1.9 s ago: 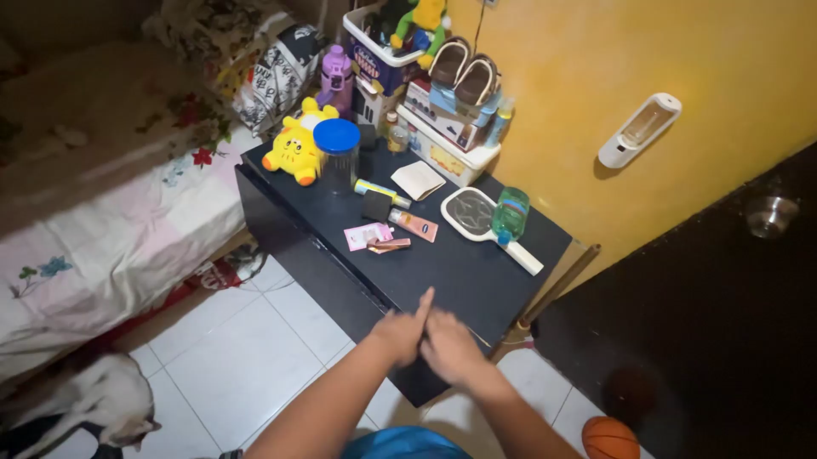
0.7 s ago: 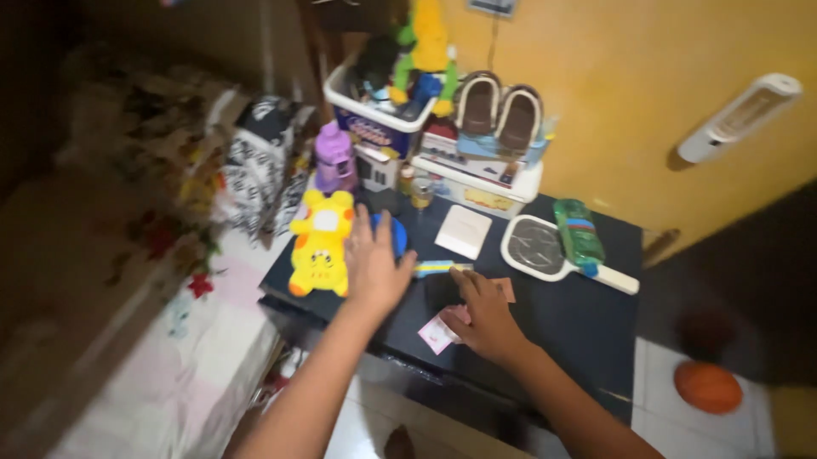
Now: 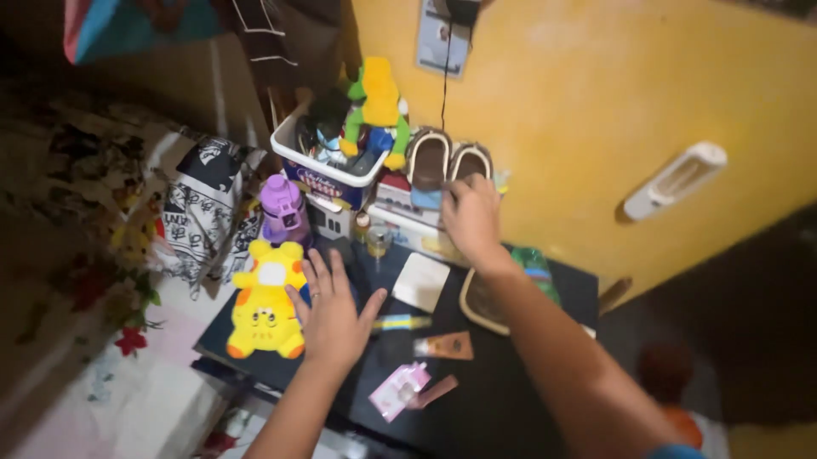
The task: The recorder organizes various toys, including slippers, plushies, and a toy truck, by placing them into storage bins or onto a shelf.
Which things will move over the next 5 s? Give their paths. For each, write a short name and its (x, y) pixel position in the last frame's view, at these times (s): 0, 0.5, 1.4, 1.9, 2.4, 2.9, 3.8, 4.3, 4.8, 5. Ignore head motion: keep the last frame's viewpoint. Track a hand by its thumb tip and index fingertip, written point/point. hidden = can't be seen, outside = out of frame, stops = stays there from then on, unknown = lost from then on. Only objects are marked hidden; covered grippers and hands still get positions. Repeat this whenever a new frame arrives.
pair of brown and cream child's sandals: (449, 162) (444, 169) (390, 354) outside hidden hidden hidden hidden hidden hidden
left hand: (385, 291)/(321, 246) (418, 255)/(354, 221) (266, 374)/(351, 317) outside unknown
right hand: (442, 198)/(440, 181) (428, 181)/(433, 168) (426, 428)/(416, 392) outside unknown

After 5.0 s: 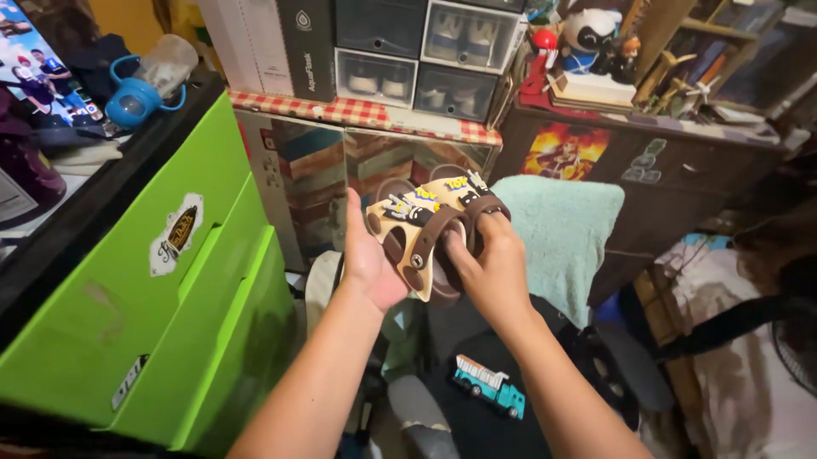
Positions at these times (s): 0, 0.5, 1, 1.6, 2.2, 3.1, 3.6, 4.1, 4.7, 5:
pair of brown and cream child's sandals: (435, 227) (457, 189) (444, 171) (391, 130) (365, 96) (346, 55) (341, 44) outside outside outside
clear plastic shoe box door: hidden outside outside outside outside (394, 4) outside outside outside outside
black office chair draped with a teal towel: (543, 312) (475, 288) (470, 294) (507, 298) (518, 257) stops
left hand: (347, 188)/(429, 188) (384, 182)/(404, 196) (412, 228)/(400, 211) (417, 267)/(418, 251) (364, 195)/(362, 191) (360, 41)/(366, 19) outside outside outside outside
right hand: (451, 237)/(466, 228) (467, 193)/(483, 194) (459, 179)/(476, 179) (413, 147)/(426, 145) (397, 127)/(411, 134) (389, 82)/(404, 94) (382, 77)/(397, 80) (371, 3)/(388, 8) outside outside

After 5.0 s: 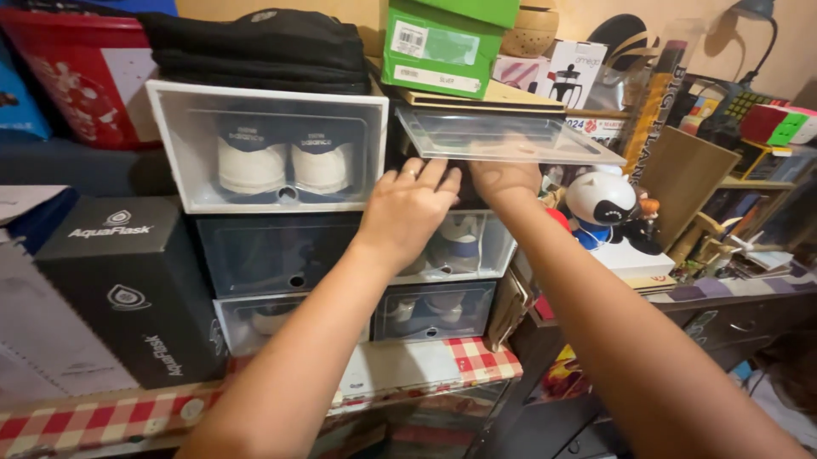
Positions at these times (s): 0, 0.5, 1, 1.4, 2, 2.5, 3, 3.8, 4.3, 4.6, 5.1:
pair of brown and cream child's sandals: (465, 179) (457, 177) (450, 178) (448, 170) (447, 189) (446, 211) (446, 211) (446, 211) hidden hidden hidden
clear plastic shoe box door: (504, 136) (476, 164) (487, 140) (459, 165) (451, 183) (457, 207) (457, 207) (457, 207) (457, 207) hidden hidden
left hand: (445, 202)/(455, 173) (423, 194)/(421, 161) (407, 203)/(418, 173) (404, 186)/(411, 157) (389, 266)/(396, 237) (418, 287)/(411, 242) (419, 308)/(406, 252) (504, 393)/(479, 330) outside outside unknown
right hand: (473, 138)/(486, 146) (481, 212)/(477, 174) (483, 206)/(482, 176) (483, 190)/(464, 157) (492, 270)/(488, 225) (503, 291)/(480, 239) (494, 310)/(473, 248) (576, 424)/(554, 369) outside outside unknown

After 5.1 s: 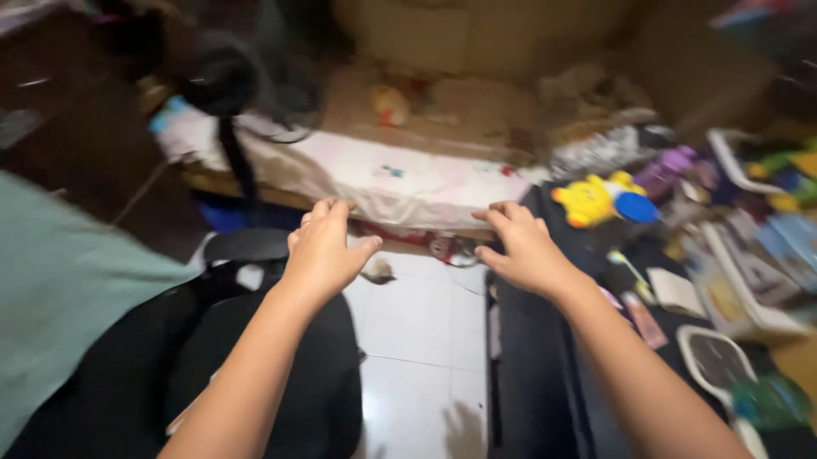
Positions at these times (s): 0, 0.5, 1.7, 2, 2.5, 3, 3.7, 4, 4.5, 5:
yellow tiger plush toy: (591, 200) (591, 200) (591, 200) (591, 200) (610, 205) (604, 210) (562, 112) (488, 94) (343, 101) (236, 106)
left hand: (378, 244)/(351, 205) (544, 284)/(525, 242) (613, 186)/(587, 197) (628, 167)/(614, 175) (632, 178)/(630, 169) (613, 174)/(607, 166) (608, 86)/(583, 73) (526, 66)/(498, 57) (370, 82)/(337, 64) (257, 86)/(222, 69)
right hand: (482, 256)/(477, 214) (624, 335)/(629, 300) (628, 219)/(631, 207) (652, 178)/(655, 172) (630, 189)/(621, 172) (630, 197)/(612, 181) (602, 87)/(600, 67) (545, 75)/(529, 43) (407, 86)/(373, 45) (297, 99)/(256, 63)

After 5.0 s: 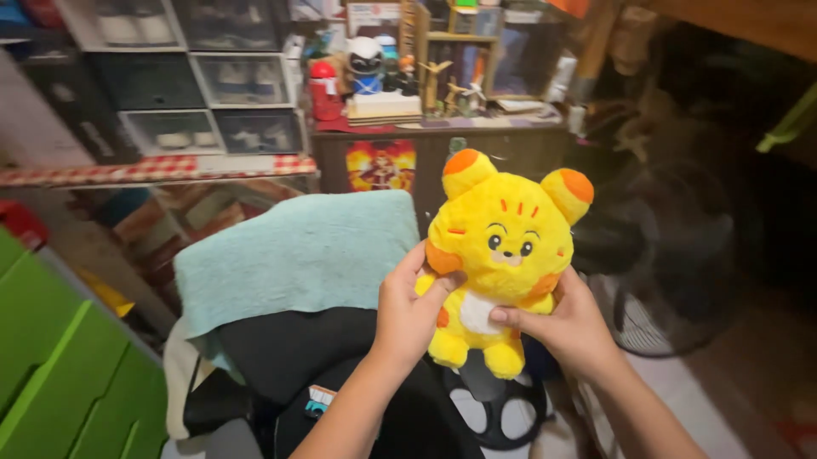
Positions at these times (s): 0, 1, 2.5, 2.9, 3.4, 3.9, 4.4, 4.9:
yellow tiger plush toy: (498, 259) (505, 238) (540, 161) (535, 168) (524, 180) (519, 195) (495, 184) (504, 175)
black office chair draped with a teal towel: (306, 321) (306, 321) (306, 321) (306, 321) (379, 259) (365, 260) (365, 263) (300, 302)
left hand: (459, 274)/(454, 239) (524, 294)/(464, 251) (477, 214)/(474, 218) (484, 235)/(458, 229) (431, 216)/(411, 179) (426, 213)/(403, 201) (425, 230)/(405, 218) (372, 236)/(350, 227)
right hand: (496, 314)/(514, 253) (522, 287)/(530, 239) (556, 195)/(558, 174) (551, 193)/(553, 173) (538, 202)/(541, 184) (531, 213)/(534, 196) (505, 203)/(508, 187) (512, 194)/(517, 178)

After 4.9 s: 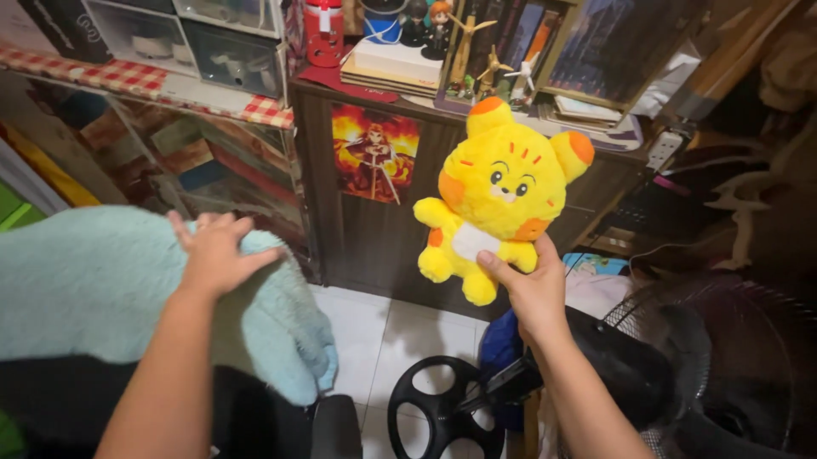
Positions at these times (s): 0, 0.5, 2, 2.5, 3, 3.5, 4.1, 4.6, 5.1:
yellow tiger plush toy: (498, 200) (462, 158) outside outside outside stops
left hand: (279, 258)/(253, 237) (241, 248)/(214, 239) (274, 66)/(239, 19) (302, 20)/outside (280, 39)/outside (290, 42)/outside (265, 33)/outside (272, 41)/(263, 3) (293, 39)/(271, 6)
right hand: (482, 254)/(501, 224) (449, 213)/(469, 184) (297, 3)/outside outside (295, 18)/outside (299, 8)/outside (296, 2)/(296, 2) (295, 7)/outside (303, 3)/outside

